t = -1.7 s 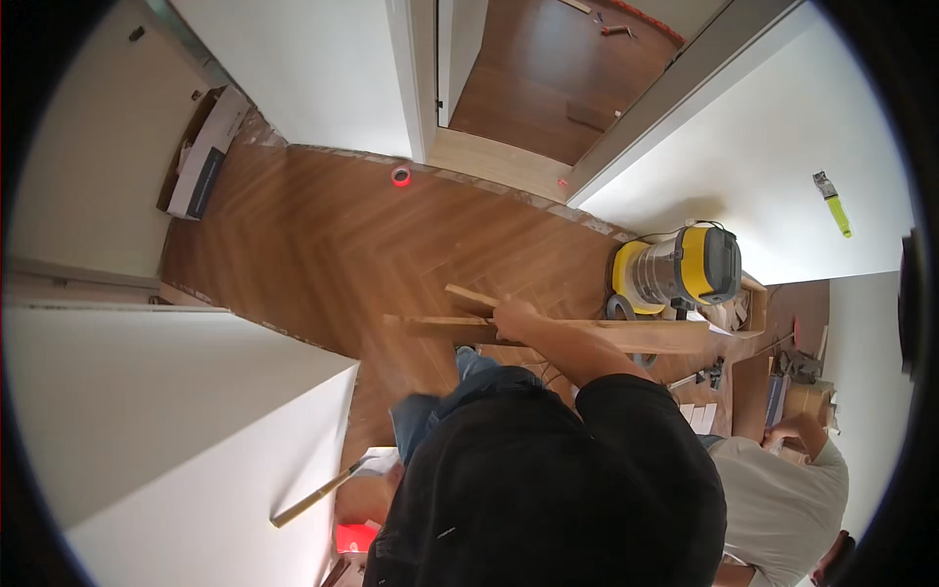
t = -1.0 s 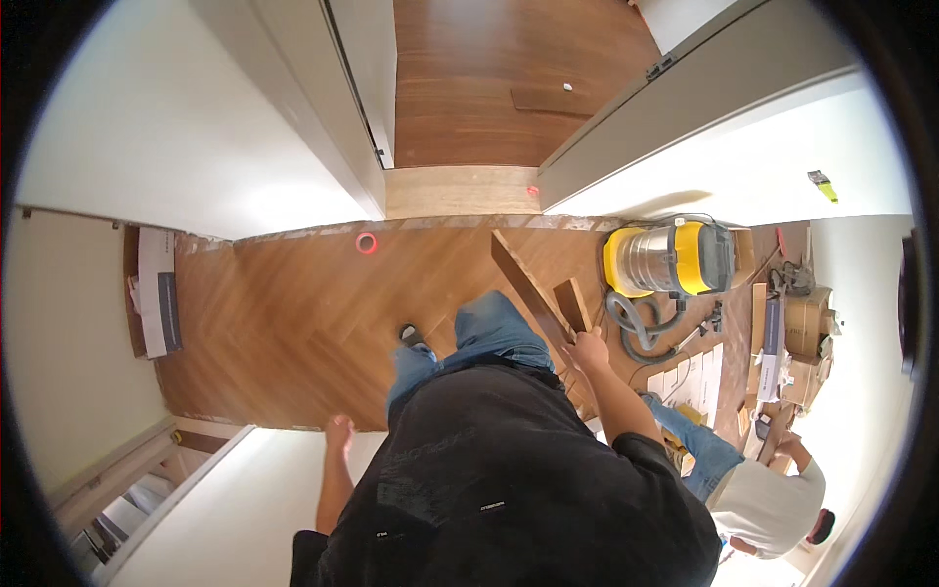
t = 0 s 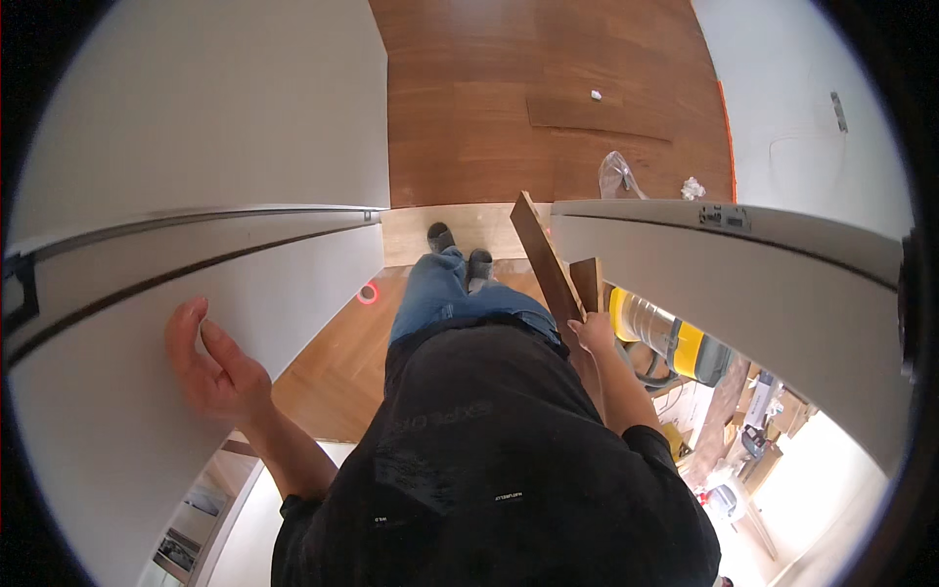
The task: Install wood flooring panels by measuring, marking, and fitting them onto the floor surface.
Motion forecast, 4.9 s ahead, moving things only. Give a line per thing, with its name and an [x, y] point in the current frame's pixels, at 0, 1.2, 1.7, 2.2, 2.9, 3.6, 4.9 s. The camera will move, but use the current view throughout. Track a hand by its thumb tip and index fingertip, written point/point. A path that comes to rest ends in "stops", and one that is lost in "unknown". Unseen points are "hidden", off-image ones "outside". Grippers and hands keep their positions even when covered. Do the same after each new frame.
long cut wood floor plank: [571, 326] [554, 218] [554, 137] [559, 55] [551, 39] [530, 7] [444, 21]
short cut wood floor plank: [591, 296] [576, 205] [569, 115] [565, 35] [557, 23] [545, 1] [425, 17]
left hand: [206, 322]/[195, 304] [234, 231]/[241, 212] [339, 224]/[342, 199] [345, 302]/[340, 288] [373, 173]/[365, 171] [394, 115]/[389, 120] [586, 116]/[586, 126]
right hand: [570, 322]/[587, 323] [552, 229]/[576, 233] [544, 130]/[568, 141] [547, 43]/[568, 54] [542, 32]/[564, 40] [538, 12]/[553, 15] [451, 7]/[440, 5]

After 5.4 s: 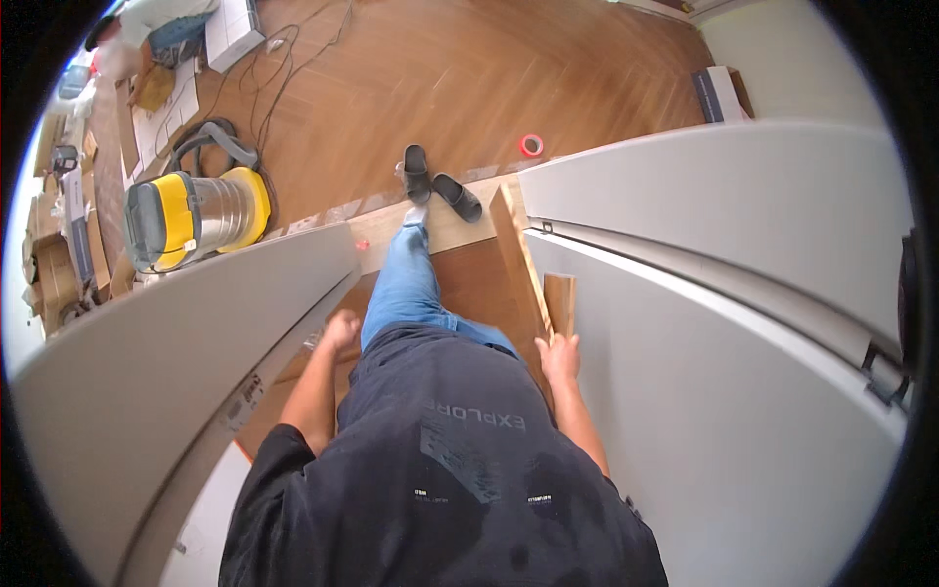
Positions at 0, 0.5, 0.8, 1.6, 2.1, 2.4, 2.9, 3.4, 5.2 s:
long cut wood floor plank: [537, 335] [566, 240] [573, 230] [553, 210] [530, 148] [534, 122] [585, 80] [641, 40] [777, 310]
short cut wood floor plank: [560, 320] [596, 216] [604, 213] [585, 184] [556, 128] [561, 112] [609, 92] [661, 55] [774, 324]
left hand: [359, 325]/[357, 321] [307, 270]/[306, 266] [296, 279]/[298, 275] [325, 258]/[322, 253] [310, 232]/[311, 233] [298, 115]/[299, 116] [386, 2]/[386, 6] outside [797, 218]/[794, 216]
right hand: [538, 341]/[554, 344] [564, 239]/[585, 254] [574, 237]/[594, 250] [556, 216]/[580, 230] [529, 148]/[555, 161] [531, 119]/[551, 140] [581, 79]/[590, 100] [642, 35]/[641, 51] [781, 308]/[773, 312]

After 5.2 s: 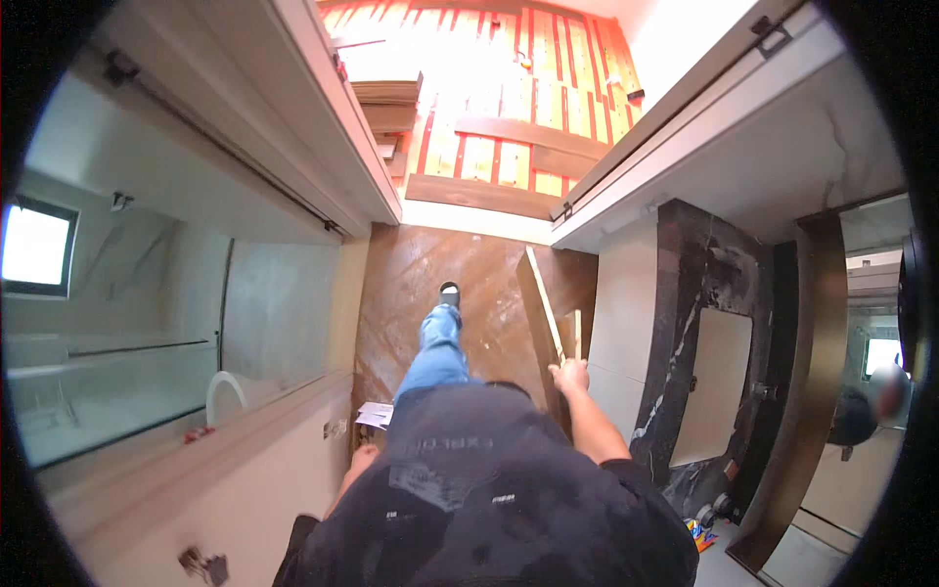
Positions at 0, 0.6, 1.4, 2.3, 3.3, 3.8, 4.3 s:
long cut wood floor plank: [552, 360] [558, 214] [573, 109] outside outside outside outside
short cut wood floor plank: [572, 346] [577, 202] [585, 90] outside outside outside outside
left hand: [377, 447]/[377, 445] [405, 185]/[402, 184] [416, 88]/[416, 92] [409, 50]/[412, 46] outside outside outside
right hand: [548, 363]/[566, 364] [558, 216]/[574, 225] [568, 99]/[582, 108] outside outside outside outside

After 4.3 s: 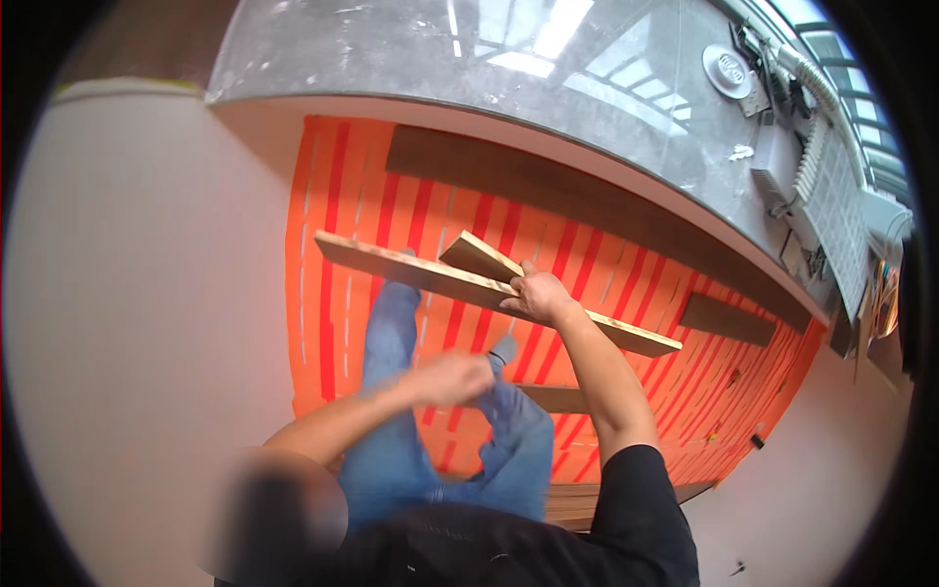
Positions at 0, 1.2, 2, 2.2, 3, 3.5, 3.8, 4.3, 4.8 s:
long cut wood floor plank: [506, 298] [457, 253] [487, 255] [487, 255] [487, 255] [487, 255] [487, 255] [461, 248] [435, 240]
short cut wood floor plank: [496, 267] [473, 225] [479, 223] [479, 223] [479, 223] [479, 223] [479, 223] [481, 223] [474, 212]
full-length wood floor plank: [528, 179] [528, 179] [515, 178] [509, 208] [548, 458] [525, 449] hidden hidden hidden
left hand: [481, 382]/[478, 383] [352, 206]/[342, 202] [379, 140]/[383, 139] [353, 171]/[362, 162] [419, 251]/[420, 238] [417, 248]/[414, 231] [421, 246]/[418, 228] [366, 217]/[346, 208] [357, 217]/[353, 213]
right hand: [506, 303]/[518, 291] [477, 242]/[489, 240] [560, 202]/[554, 194] [552, 236]/[547, 223] [560, 467]/[563, 467] [506, 458]/[498, 456] [532, 439]/[530, 445] [522, 242]/[534, 230] [482, 222]/[496, 205]

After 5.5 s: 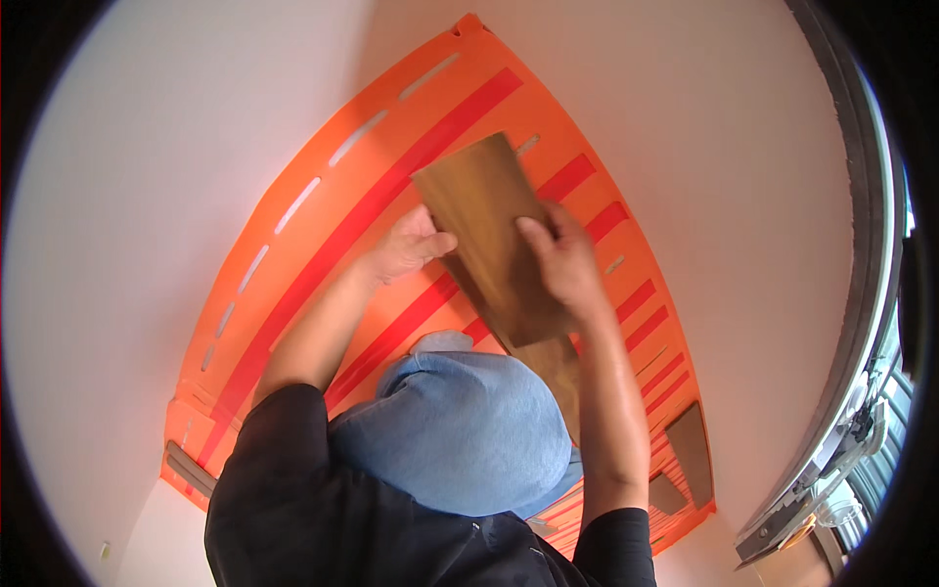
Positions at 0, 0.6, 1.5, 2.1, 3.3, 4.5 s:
long cut wood floor plank: [543, 360] [538, 337] [575, 346] hidden [574, 346] [576, 347]
short cut wood floor plank: [499, 238] [409, 182] [418, 195] [420, 190] [427, 187] [430, 185]
left hand: [440, 217]/[462, 197] [360, 159]/[366, 154] [379, 167]/[382, 160] [385, 165]/[388, 156] [401, 179]/[406, 179] [402, 179]/[405, 183]
right hand: [531, 226]/[543, 206] [537, 395]/[578, 357] [584, 407]/[614, 368] unknown

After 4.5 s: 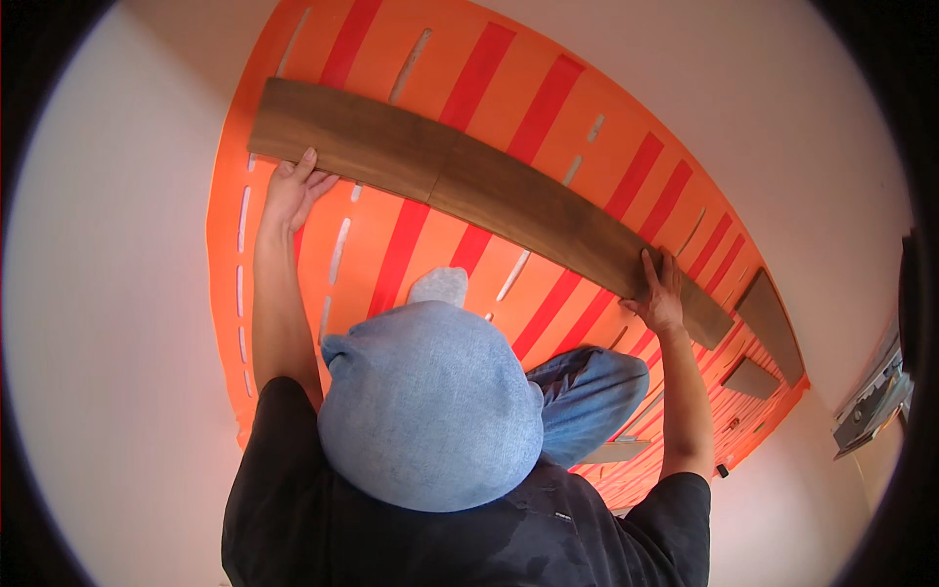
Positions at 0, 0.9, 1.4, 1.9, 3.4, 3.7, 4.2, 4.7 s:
long cut wood floor plank: [590, 238] [584, 242] [590, 241] [610, 198] [685, 205] [671, 201] [706, 227] [705, 229]
short cut wood floor plank: [355, 136] [354, 135] [343, 133] [338, 77] [369, 32] [383, 27] [534, 77] [570, 99]
left hand: [312, 148]/[322, 149] [429, 198]/[450, 134] [379, 194]/[417, 122] [397, 138]/[445, 80] [360, 82]/[420, 14] [358, 79]/[416, 8] [580, 186]/[639, 159] [599, 178]/[651, 136]
right hand: [625, 304]/[644, 250] [625, 305]/[642, 251] [624, 303]/[643, 249] [661, 286]/[681, 229] [647, 220]/[659, 161] [641, 214]/[658, 162] [711, 311]/[707, 314] [735, 287]/[728, 290]

